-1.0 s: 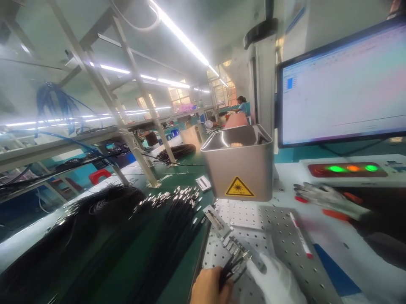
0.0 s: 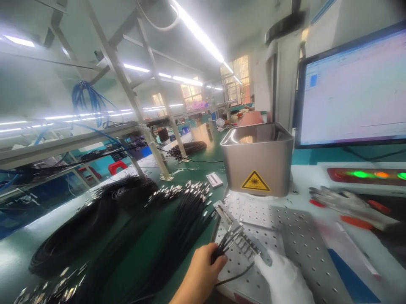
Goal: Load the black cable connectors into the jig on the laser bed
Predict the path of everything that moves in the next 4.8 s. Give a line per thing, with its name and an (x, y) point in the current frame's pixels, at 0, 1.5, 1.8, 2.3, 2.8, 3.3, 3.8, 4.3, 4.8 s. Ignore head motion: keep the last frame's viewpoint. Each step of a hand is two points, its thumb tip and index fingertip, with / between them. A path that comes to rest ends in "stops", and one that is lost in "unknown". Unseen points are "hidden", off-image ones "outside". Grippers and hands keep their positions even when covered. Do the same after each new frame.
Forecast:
bunch of black cables with metal connectors: (223, 247) (243, 246) (245, 247) (244, 247) (235, 243) (240, 242) (241, 244) (240, 244) (236, 242)
left hand: (224, 259)/(221, 267) (245, 262)/(239, 260) (245, 263)/(240, 263) (247, 265)/(241, 265) (236, 253)/(233, 255) (237, 252)/(239, 255) (242, 257)/(238, 258) (242, 259)/(237, 258) (233, 246)/(231, 246)
right hand: (265, 252)/(265, 255) (269, 265)/(257, 259) (277, 270)/(255, 260) (276, 270)/(255, 256) (277, 267)/(252, 256) (275, 264)/(252, 255) (274, 270)/(250, 256) (270, 265)/(251, 250) (266, 266)/(243, 249)

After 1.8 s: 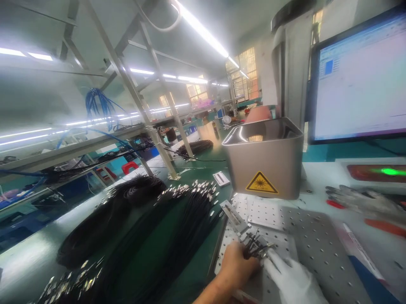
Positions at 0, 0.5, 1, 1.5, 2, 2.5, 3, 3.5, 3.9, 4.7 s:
bunch of black cables with metal connectors: (253, 248) (252, 248) (243, 244) (248, 243) (249, 244) (249, 244) (243, 242) (242, 245) (243, 246) (244, 247)
left hand: (254, 265)/(248, 264) (256, 267)/(249, 267) (244, 254)/(241, 255) (245, 252)/(247, 256) (250, 257)/(246, 259) (250, 260)/(245, 259) (240, 246)/(239, 246) (236, 261)/(240, 260) (234, 262)/(240, 259) (246, 260)/(238, 260)
right hand: (288, 273)/(265, 261) (288, 273)/(264, 257) (288, 271)/(261, 257) (286, 267)/(261, 256) (286, 273)/(259, 257) (281, 267)/(260, 251) (277, 268)/(252, 250) (279, 273)/(254, 252) (285, 276)/(255, 253) (271, 257)/(255, 248)

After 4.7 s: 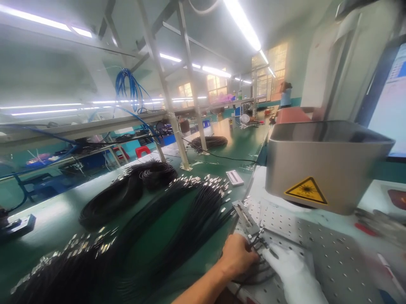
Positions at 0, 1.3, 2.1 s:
left hand: (255, 261)/(247, 259) (242, 252)/(244, 250) (241, 257)/(246, 256)
right hand: (280, 264)/(262, 251) (268, 248)/(268, 242) (271, 252)/(263, 244)

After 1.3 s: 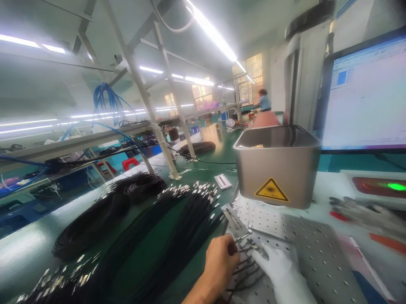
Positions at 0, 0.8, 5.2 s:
left hand: (232, 259)/(233, 257) (231, 264)/(237, 263) (244, 265)/(247, 264)
right hand: (259, 250)/(259, 244) (262, 254)/(254, 246) (258, 239)/(263, 250)

